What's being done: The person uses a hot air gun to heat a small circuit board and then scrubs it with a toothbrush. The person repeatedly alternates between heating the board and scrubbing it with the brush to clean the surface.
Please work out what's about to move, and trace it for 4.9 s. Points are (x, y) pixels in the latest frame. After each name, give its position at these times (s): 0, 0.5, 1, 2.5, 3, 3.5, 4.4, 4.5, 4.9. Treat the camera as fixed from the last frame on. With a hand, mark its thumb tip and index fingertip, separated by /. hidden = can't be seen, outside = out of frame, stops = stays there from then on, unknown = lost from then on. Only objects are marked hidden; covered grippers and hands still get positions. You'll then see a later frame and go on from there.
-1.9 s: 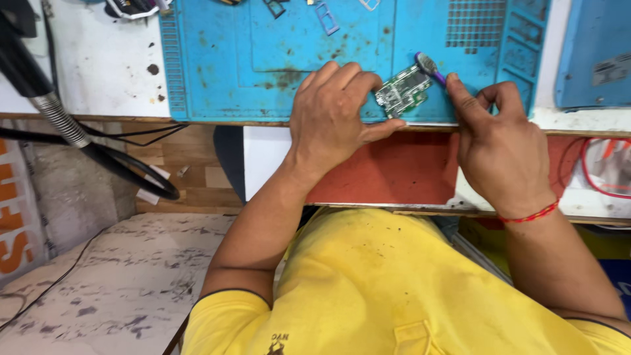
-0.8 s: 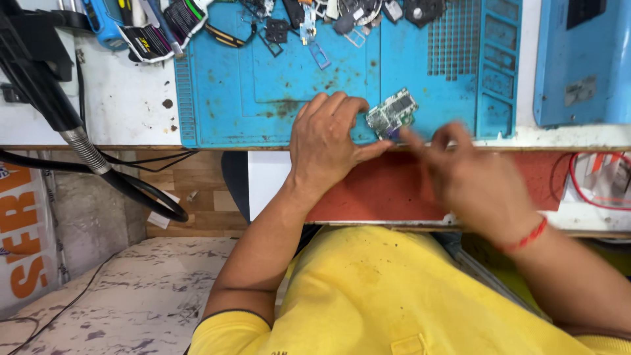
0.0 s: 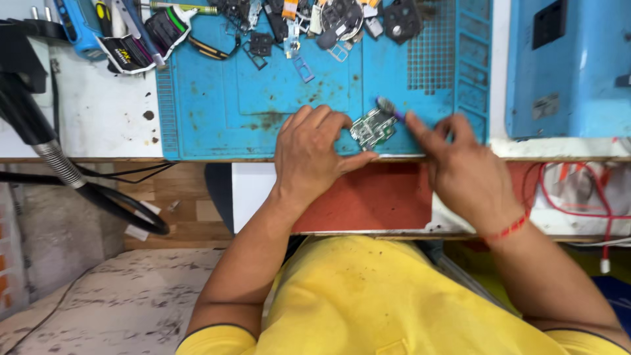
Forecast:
purple toothbrush: (399, 116) (404, 122) (395, 139) (398, 132) (396, 141) (382, 154) (379, 152) (400, 122) (382, 153)
right hand: (427, 162)/(407, 122) (430, 163)/(410, 125) (422, 173)/(401, 139) (425, 170)/(405, 133) (431, 172)/(406, 138) (420, 184)/(391, 143) (415, 177)/(387, 141) (426, 163)/(403, 131) (418, 179)/(394, 146)

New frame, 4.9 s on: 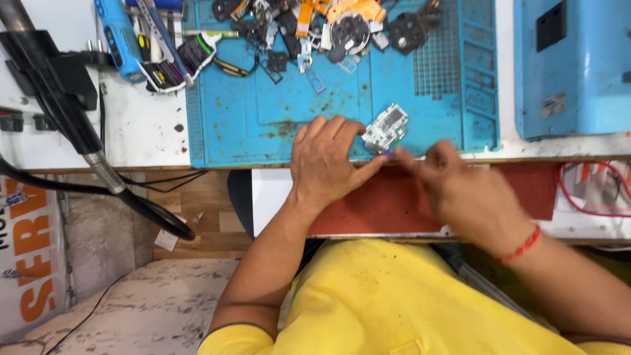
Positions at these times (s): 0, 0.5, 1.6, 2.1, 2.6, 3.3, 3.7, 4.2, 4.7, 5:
small green circuit board: (385, 128) (385, 125) (381, 137) (376, 138) (373, 141) (380, 140) (380, 140) (381, 142) (378, 141) (374, 141)
purple toothbrush: (388, 154) (404, 126) (392, 154) (405, 134) (401, 141) (387, 162) (390, 163) (389, 163) (402, 139) (404, 131)
left hand: (383, 158)/(359, 133) (385, 158)/(357, 135) (366, 154)/(361, 120) (362, 158)/(360, 126) (363, 160)/(354, 130) (379, 170)/(352, 137) (383, 167)/(354, 136) stops
right hand: (425, 179)/(400, 147) (439, 162)/(411, 131) (438, 182)/(401, 149) (446, 165)/(416, 138) (428, 177)/(403, 144) (427, 185)/(401, 155) (419, 189)/(394, 155) (423, 189)/(398, 157) (440, 179)/(410, 147) (437, 173)/(410, 140)

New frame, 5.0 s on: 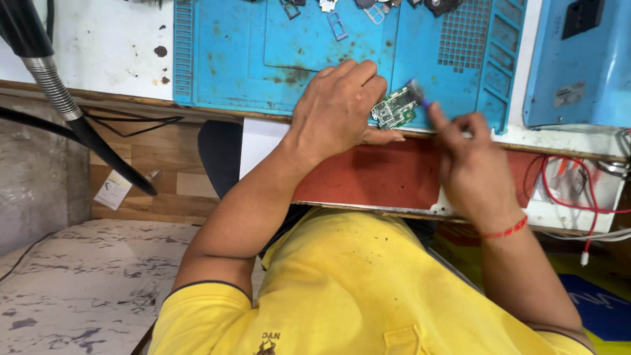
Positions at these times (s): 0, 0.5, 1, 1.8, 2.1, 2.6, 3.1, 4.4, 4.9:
purple toothbrush: (425, 103) (411, 98) (416, 118) (420, 115) (424, 106) (418, 119) (433, 96) (391, 123) (405, 121)
left hand: (398, 139)/(375, 99) (395, 138)/(376, 96) (393, 139)/(371, 99) (396, 140)/(374, 98) (398, 138)/(373, 100) (395, 138)/(375, 100) (385, 138)/(375, 86) (392, 135)/(385, 92) (394, 131)/(383, 96)
right hand: (450, 152)/(432, 112) (437, 149)/(420, 108) (444, 155)/(423, 119) (446, 148)/(428, 120) (445, 147)/(431, 115) (448, 150)/(428, 119) (476, 118)/(439, 93) (445, 142)/(404, 112) (448, 166)/(420, 123)

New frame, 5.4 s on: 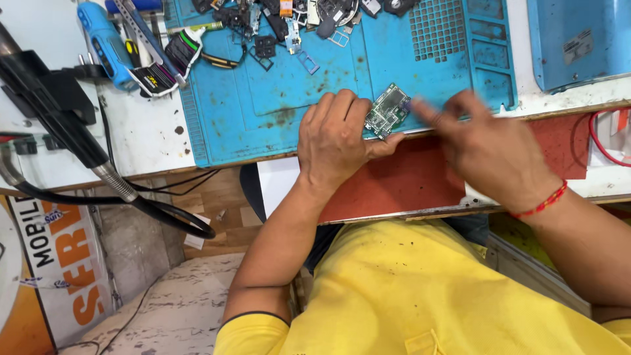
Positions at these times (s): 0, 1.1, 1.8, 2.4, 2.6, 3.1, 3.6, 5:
small green circuit board: (386, 111) (383, 113) (381, 111) (376, 112) (376, 113) (374, 109) (369, 110) (377, 114)
purple toothbrush: (407, 105) (389, 142) (395, 128) (404, 102) (401, 96) (407, 111) (377, 122) (375, 144)
left hand: (400, 135)/(361, 116) (390, 140)/(354, 120) (388, 137)/(353, 123) (388, 138)/(353, 120) (389, 138)/(352, 121) (388, 137)/(352, 119) (386, 138)/(346, 115) (379, 144)/(355, 115)
right hand: (449, 144)/(416, 109) (431, 164)/(391, 129) (439, 142)/(402, 117) (447, 134)/(409, 107) (433, 125)/(404, 100) (449, 140)/(413, 115) (423, 151)/(382, 122) (424, 174)/(387, 141)

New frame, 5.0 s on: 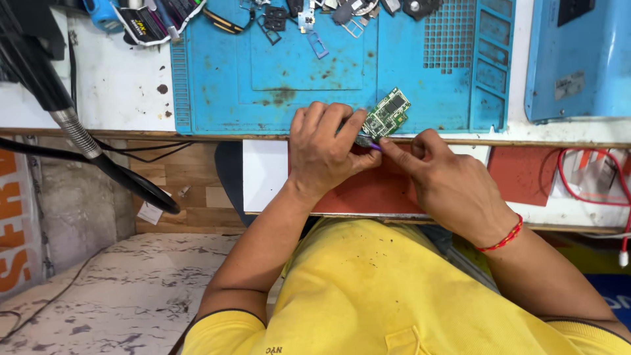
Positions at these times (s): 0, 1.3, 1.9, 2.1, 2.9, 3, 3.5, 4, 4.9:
purple toothbrush: (376, 146) (404, 107) (414, 85) (413, 88) (406, 98) (406, 95) (409, 112) (405, 119) (386, 129)
left hand: (381, 146)/(364, 112) (391, 138)/(369, 106) (389, 137)/(367, 110) (389, 137)/(367, 108) (388, 135)/(365, 108) (390, 134)/(366, 107) (391, 137)/(367, 111) (389, 135)/(370, 106) (384, 140)/(366, 111)
right hand: (418, 182)/(388, 144) (431, 159)/(412, 110) (430, 142)/(412, 83) (428, 154)/(415, 87) (425, 156)/(412, 103) (424, 162)/(412, 96) (442, 154)/(417, 115) (446, 160)/(412, 117) (415, 156)/(392, 120)

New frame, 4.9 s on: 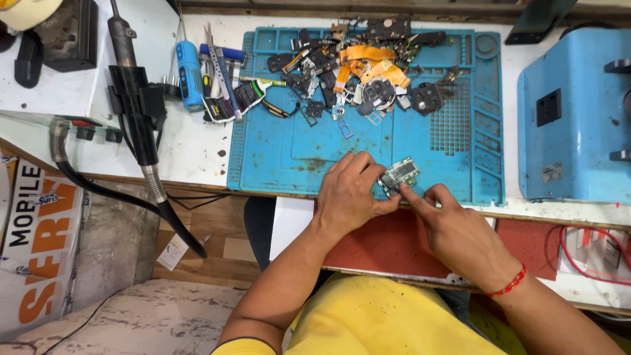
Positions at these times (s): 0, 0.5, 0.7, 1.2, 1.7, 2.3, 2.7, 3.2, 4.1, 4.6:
purple toothbrush: (399, 186) (404, 188) (409, 175) (413, 187) (405, 152) (421, 173) (401, 188) (414, 168) (398, 188) (398, 187)
right hand: (425, 212)/(405, 180) (428, 213)/(407, 181) (436, 210)/(416, 178) (444, 212)/(414, 177) (433, 189)/(410, 155) (441, 199)/(422, 169) (432, 212)/(411, 184) (439, 212)/(418, 174) (426, 210)/(403, 182) (428, 206)/(401, 178)

